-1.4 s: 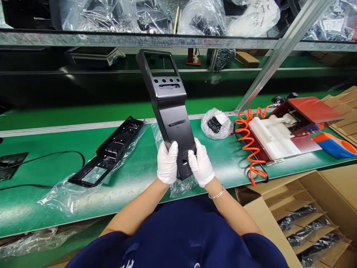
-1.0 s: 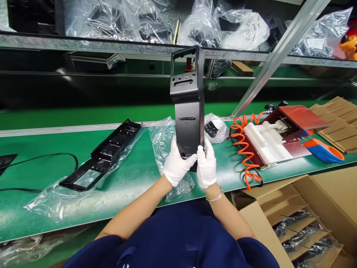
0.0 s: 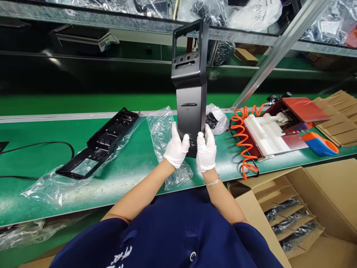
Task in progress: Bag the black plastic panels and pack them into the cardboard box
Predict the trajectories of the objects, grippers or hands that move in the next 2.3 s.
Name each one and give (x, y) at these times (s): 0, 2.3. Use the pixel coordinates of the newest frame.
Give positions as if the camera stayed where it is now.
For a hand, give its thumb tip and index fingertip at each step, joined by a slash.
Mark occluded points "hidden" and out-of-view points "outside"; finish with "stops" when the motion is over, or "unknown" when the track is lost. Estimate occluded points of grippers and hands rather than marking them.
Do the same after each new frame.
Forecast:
black plastic panel: (190, 93) (212, 146)
clear plastic bag: (165, 143) (170, 153)
left hand: (190, 135)/(177, 122) (158, 125)/(169, 136)
right hand: (200, 134)/(203, 125) (251, 157)/(263, 162)

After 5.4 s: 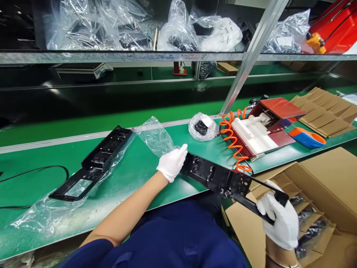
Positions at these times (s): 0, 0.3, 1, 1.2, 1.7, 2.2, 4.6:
black plastic panel: (226, 182) (222, 175) (208, 164) (207, 162) (205, 155) (193, 151) (189, 143)
clear plastic bag: (159, 141) (160, 136) (166, 129) (163, 131) (171, 129) (177, 139) (183, 139)
left hand: (182, 154)/(182, 146) (182, 154)/(184, 146) (177, 148)/(182, 139) (178, 149)/(184, 141) (178, 151)/(185, 144) (200, 170)/(209, 164) unknown
right hand: (266, 193)/(264, 184) (253, 188)/(256, 197) (241, 178)/(243, 176) (238, 177)/(241, 171) (235, 173)/(240, 166) (217, 164)/(220, 159) (220, 177)/(219, 169)

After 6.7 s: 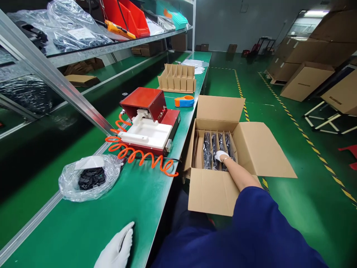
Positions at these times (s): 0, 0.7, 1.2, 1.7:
black plastic panel: (229, 147) (226, 159) (157, 185) outside
clear plastic bag: (229, 147) (226, 159) (146, 185) outside
left hand: (130, 233)/(133, 227) (130, 237)/(132, 227) (116, 243)/(124, 200) outside
right hand: (211, 156)/(214, 154) (219, 138)/(221, 138) (179, 187)/(170, 175) (139, 224)/(148, 222)

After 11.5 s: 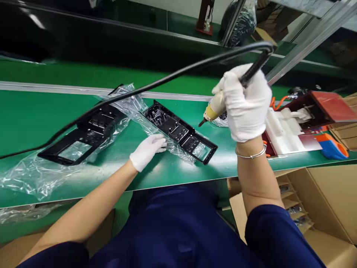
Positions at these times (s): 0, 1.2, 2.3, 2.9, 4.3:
black plastic panel: (178, 132) (174, 123) (173, 123) stops
corded electric screwdriver: (226, 98) hidden (180, 117) (182, 120) (180, 120)
left hand: (171, 137)/(165, 138) (174, 119)/(170, 114) (174, 119)/(167, 109) (172, 121)/(170, 114) (171, 121)/(168, 114)

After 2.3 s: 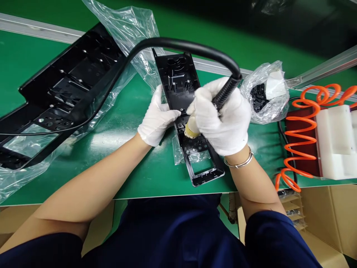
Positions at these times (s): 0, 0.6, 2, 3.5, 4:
left hand: (189, 109)/(178, 88) (186, 111)/(182, 98) (183, 110)/(179, 98) (187, 108)/(184, 99) (185, 108)/(183, 98)
right hand: (190, 87)/(200, 101) (188, 90)/(198, 103) (192, 95)/(198, 109) (191, 87)/(195, 105) (191, 91)/(194, 105)

